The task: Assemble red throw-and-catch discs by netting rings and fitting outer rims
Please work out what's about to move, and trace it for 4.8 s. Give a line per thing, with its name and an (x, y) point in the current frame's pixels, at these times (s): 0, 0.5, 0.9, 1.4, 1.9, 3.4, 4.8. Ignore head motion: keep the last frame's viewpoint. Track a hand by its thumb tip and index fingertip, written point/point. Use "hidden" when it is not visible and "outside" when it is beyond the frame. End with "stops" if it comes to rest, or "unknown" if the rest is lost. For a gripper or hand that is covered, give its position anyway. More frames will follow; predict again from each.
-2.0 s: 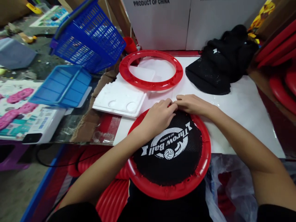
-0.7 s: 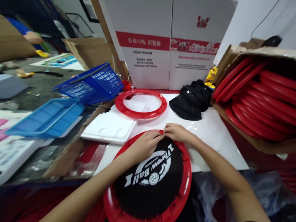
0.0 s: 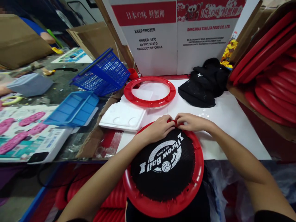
red ring with black Throw Ball net: (164, 165) (173, 153) (176, 164) (175, 162) (175, 162) (175, 162) (175, 166)
left hand: (173, 128)/(175, 128) (162, 132)/(155, 130) (167, 133)/(166, 133) (155, 128)/(156, 130) (159, 138)/(161, 136) (154, 132)/(159, 131) (158, 128)/(160, 128)

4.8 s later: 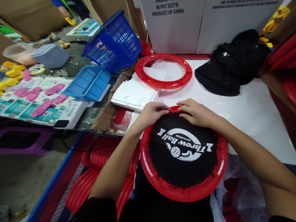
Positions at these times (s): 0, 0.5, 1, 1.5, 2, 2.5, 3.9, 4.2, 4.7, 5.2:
red ring with black Throw Ball net: (183, 152) (180, 149) (180, 150) (181, 150) (181, 151) (181, 155) (179, 157) (179, 157) (181, 158) (181, 159)
left hand: (169, 111)/(171, 111) (167, 109)/(170, 109) (177, 111)/(180, 113) (177, 113)/(178, 114) (175, 110)/(177, 111) (173, 113)/(179, 113) (177, 116)/(177, 116) (177, 115)/(175, 115) (174, 120)/(177, 118) (174, 119)/(176, 117)
right hand: (181, 115)/(176, 114) (182, 107)/(180, 110) (185, 109)/(186, 114) (185, 111)/(186, 115) (185, 111)/(186, 115) (186, 114)/(186, 118) (182, 112)/(180, 116) (181, 113)/(179, 117) (183, 115)/(181, 117) (182, 119)/(179, 119)

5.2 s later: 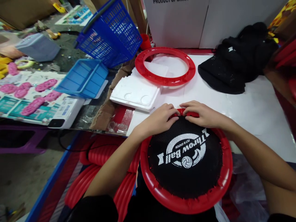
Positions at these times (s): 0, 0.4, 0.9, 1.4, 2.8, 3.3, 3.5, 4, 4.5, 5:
red ring with black Throw Ball net: (186, 159) (186, 158) (184, 146) (194, 136) (191, 137) (191, 137) (191, 137) (190, 136) (190, 139) (191, 134)
left hand: (178, 118)/(180, 116) (177, 118)/(178, 116) (173, 112)/(173, 109) (184, 108)/(188, 99) (186, 168)/(185, 154) (183, 172)/(187, 159) (181, 171)/(185, 159) (179, 169)/(183, 159) (171, 167)/(166, 168) (200, 99)/(198, 100)
right hand: (187, 118)/(183, 118) (183, 120)/(179, 118) (198, 100)/(193, 97) (209, 88)/(206, 86) unknown

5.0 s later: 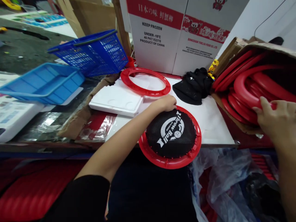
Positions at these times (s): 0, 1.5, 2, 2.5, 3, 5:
red ribbed outer rim: (268, 89) (255, 76) (255, 76) (255, 76) (255, 76) hidden
left hand: (175, 107)/(174, 108) (181, 108)/(180, 109) (180, 108)/(180, 109) (179, 108)/(179, 109) (178, 111)/(177, 112) (166, 162)/(166, 152)
right hand: (256, 109)/(262, 98) (181, 110)/(181, 112) (183, 109)/(181, 110) (181, 108)/(180, 110) (180, 110)/(179, 110) unknown

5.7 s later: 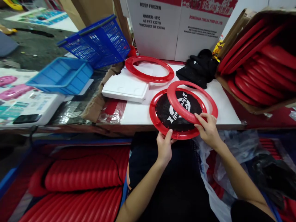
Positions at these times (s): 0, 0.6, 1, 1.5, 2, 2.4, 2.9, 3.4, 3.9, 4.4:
red ring with black Throw Ball net: (178, 113) (179, 114) (179, 115) (179, 114) (182, 108) (175, 112) (178, 114) (176, 114) (175, 114) (177, 116)
red ribbed outer rim: (192, 103) (191, 103) (190, 104) (190, 103) (183, 100) (179, 102) (180, 105) (177, 104) stops
left hand: (172, 129)/(170, 127) (162, 123)/(166, 126) (161, 119)/(163, 129) (164, 125)/(167, 128) (199, 123)/(181, 105) (194, 129)/(177, 114) (193, 131)/(173, 111) (190, 129)/(169, 108) (189, 131)/(168, 109) (189, 134)/(169, 114)
right hand: (197, 125)/(194, 113) (194, 124)/(189, 114) (194, 124)/(189, 115) (195, 122)/(190, 113) (218, 114)/(203, 96) (213, 126)/(195, 105) (209, 131)/(194, 113) (204, 132)/(189, 114) (204, 136)/(189, 114) (203, 140)/(189, 118)

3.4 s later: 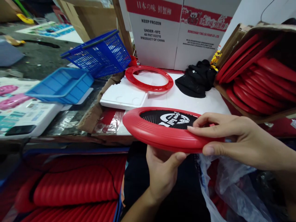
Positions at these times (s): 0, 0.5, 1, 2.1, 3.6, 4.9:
red ring with black Throw Ball net: (172, 131) (172, 131) (174, 132) (176, 130) (170, 131) (187, 124)
red ribbed outer rim: (172, 126) (171, 127) (173, 127) (175, 127) (170, 131) (187, 123)
left hand: (186, 150)/(165, 123) (186, 152)/(164, 125) (186, 155)/(166, 129) (185, 152)/(171, 134) unknown
right hand: (202, 155)/(185, 133) (202, 159)/(185, 133) (200, 163)/(186, 136) (203, 152)/(184, 139) (192, 153)/(192, 145) (197, 147)/(190, 136)

